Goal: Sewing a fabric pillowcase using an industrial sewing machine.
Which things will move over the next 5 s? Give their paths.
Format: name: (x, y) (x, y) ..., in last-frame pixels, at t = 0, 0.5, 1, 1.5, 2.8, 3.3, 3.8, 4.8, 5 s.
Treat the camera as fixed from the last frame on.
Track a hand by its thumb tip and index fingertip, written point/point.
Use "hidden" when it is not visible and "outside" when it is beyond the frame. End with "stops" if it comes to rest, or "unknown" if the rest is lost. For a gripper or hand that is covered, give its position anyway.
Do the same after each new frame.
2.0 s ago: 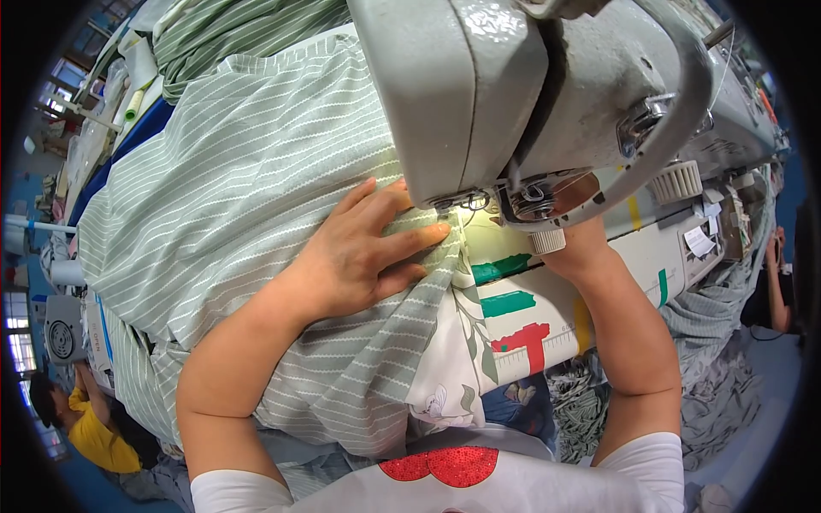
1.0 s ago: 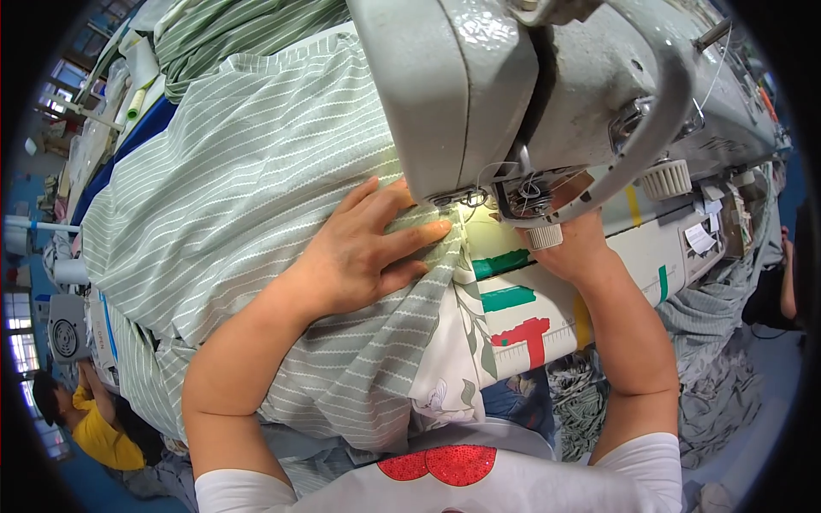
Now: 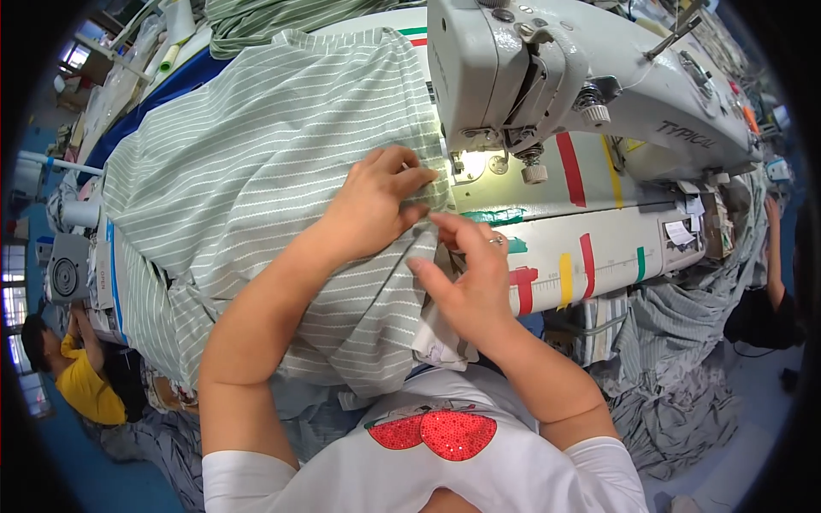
green striped and floral fabric pillowcase: (289, 199) (294, 210) (295, 214) (306, 206) (329, 196) (325, 192) (319, 195) (332, 195) (331, 196)
left hand: (422, 209)/(429, 176) (422, 224)/(403, 210) (416, 180)/(400, 179) (431, 169)/(423, 162) (447, 198)/(457, 172) (454, 232)/(464, 188) (451, 226)/(461, 187) (452, 231)/(465, 193) unknown
right hand: (420, 266)/(436, 223) (406, 288)/(398, 256) (439, 298)/(442, 263) (448, 302)/(452, 263) (457, 302)/(457, 264) (456, 304)/(457, 266) (456, 303)/(454, 266) (530, 156)/(540, 164) (529, 153)/(535, 159)

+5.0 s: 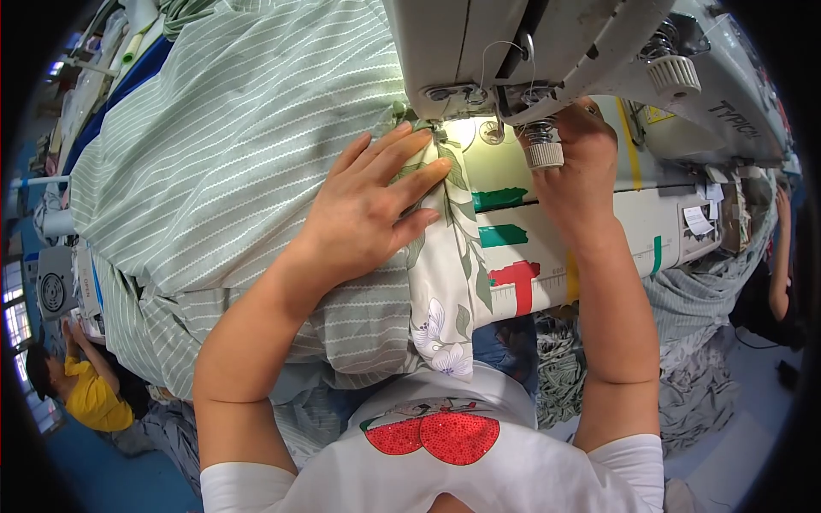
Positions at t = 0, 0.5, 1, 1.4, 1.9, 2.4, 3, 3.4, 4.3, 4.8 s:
green striped and floral fabric pillowcase: (277, 184) (274, 186) (278, 185) (276, 186) (271, 206) (282, 240) (289, 284) (310, 260) (298, 290) (298, 304)
right hand: (526, 116)/(535, 124) (525, 115)/(532, 121) (525, 111)/(538, 122) (524, 113)/(530, 116) (518, 236)/(518, 227) (434, 358)/(437, 346) (560, 413)/(546, 376) (450, 410)/(446, 404) (465, 352)/(458, 332) (455, 453)/(457, 454)

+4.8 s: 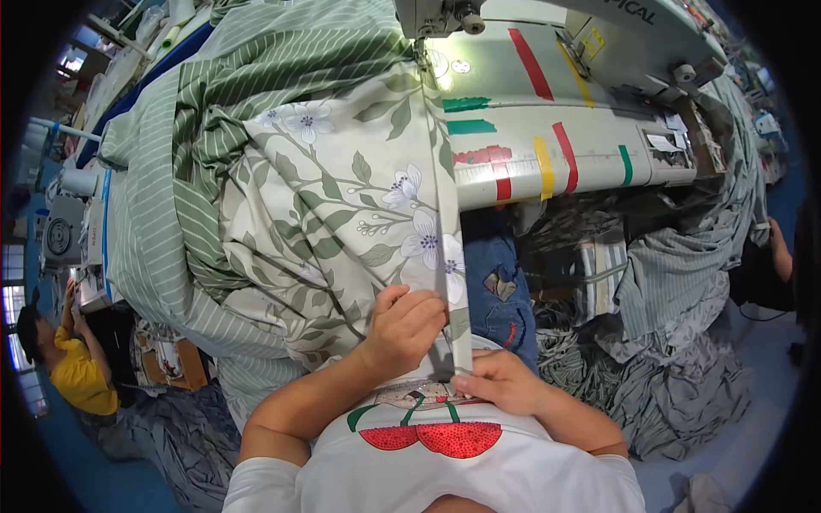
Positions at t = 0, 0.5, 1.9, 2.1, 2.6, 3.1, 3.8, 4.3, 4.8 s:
green striped and floral fabric pillowcase: (301, 199) (306, 208) (340, 160) (341, 151) (337, 124) (323, 117) (289, 174) (290, 184) (298, 193)
left hand: (436, 324)/(444, 312) (436, 326)/(444, 321) (400, 56)/(400, 45) (401, 54)/(403, 48) (395, 21)/(395, 17) (388, 0)/outside (225, 223)/(193, 200) (105, 192)/(103, 180) (224, 158)/(211, 139)
right hand: (455, 385)/(458, 393) (444, 391)/(448, 400) (462, 305)/(453, 298) (467, 310)/(456, 303) (467, 247)/(460, 242) (453, 170)/(440, 162) (392, 286)/(392, 269) (443, 303)/(435, 273) (415, 338)/(411, 314)

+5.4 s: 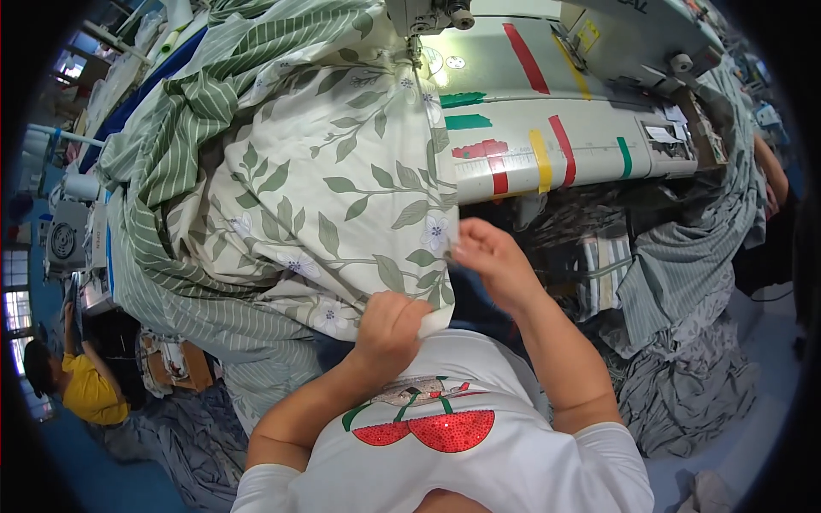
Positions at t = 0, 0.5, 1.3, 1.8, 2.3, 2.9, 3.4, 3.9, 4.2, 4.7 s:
green striped and floral fabric pillowcase: (295, 192) (292, 198) (292, 201) (286, 193) (331, 168) (322, 129) (311, 111) (291, 137) (271, 166) (279, 182)
left hand: (423, 329)/(430, 299) (432, 328)/(442, 315) (438, 345)/(444, 338) (430, 359)/(443, 346) (385, 43)/(380, 25) (387, 15)/(391, 13) outside (269, 168)/(233, 116) (201, 234)/(180, 219) (142, 147)/(140, 134)
right hand: (461, 245)/(456, 232) (450, 372)/(441, 387) (463, 304)/(461, 288) (451, 313)/(445, 303) (469, 314)/(450, 303) (466, 271)/(447, 261) (439, 171)/(418, 159) (414, 293)/(414, 267) (370, 256)/(362, 252) (450, 301)/(427, 300)

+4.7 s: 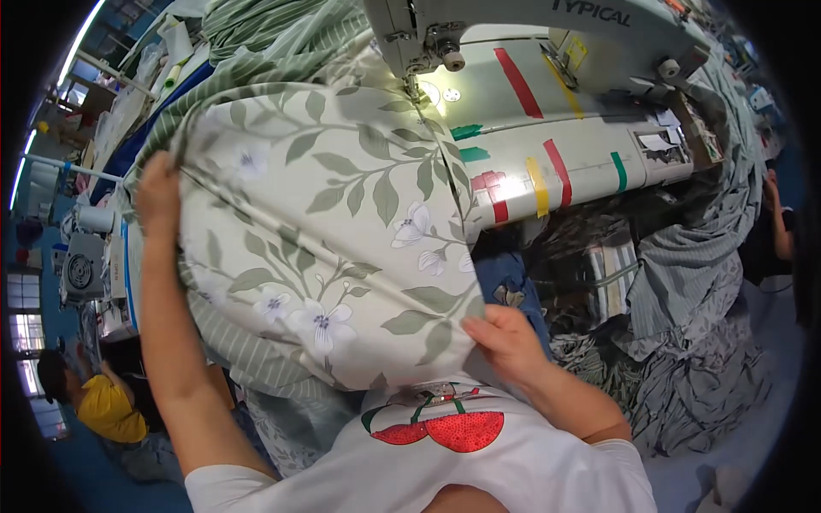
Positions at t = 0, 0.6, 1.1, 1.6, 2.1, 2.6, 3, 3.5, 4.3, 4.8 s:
green striped and floral fabric pillowcase: (314, 212) (311, 223) (309, 223) (313, 224) (316, 222) (314, 219) (304, 195) (348, 194) (331, 148) (286, 150)
left hand: (173, 174)/(170, 161) (447, 315)/(439, 298) (442, 308)/(447, 291) (447, 303)/(451, 290) (446, 306)/(450, 303) (453, 313)/(458, 305) (423, 263)/(428, 238) (400, 84)/(399, 71) (383, 27)/(383, 24) (353, 195)/(368, 147)
right hand: (472, 314)/(451, 314) (438, 358)/(433, 356) (483, 264)/(470, 259) (480, 365)/(468, 376) (463, 373)/(458, 388) (483, 286)/(479, 272) (471, 279)/(462, 271) (479, 287)/(466, 278) (447, 181)/(432, 168) (448, 180)/(433, 168)

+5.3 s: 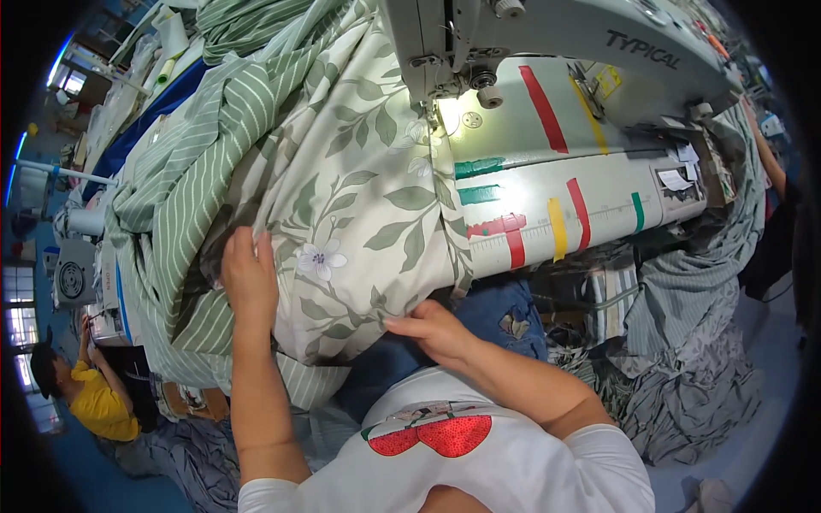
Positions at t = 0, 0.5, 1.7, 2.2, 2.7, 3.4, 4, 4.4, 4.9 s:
green striped and floral fabric pillowcase: (308, 205) (317, 228) (298, 203) (297, 209) (300, 197) (310, 179) (308, 175) stops
left hand: (269, 242)/(245, 222) (206, 169)/(196, 182) (437, 231)/(448, 193) (442, 232)/(455, 202) (449, 246)/(457, 226) (437, 225)/(446, 167) (433, 209)/(437, 151) (427, 206)/(435, 152) (425, 195)/(432, 142)
right hand: (389, 325)/(379, 314) (484, 365)/(463, 365) (552, 391)/(538, 400) (496, 416)/(492, 415) (485, 222)/(463, 202) (474, 239)/(457, 224) (472, 224)/(457, 211) (465, 206)/(453, 195) (461, 200)/(447, 188)

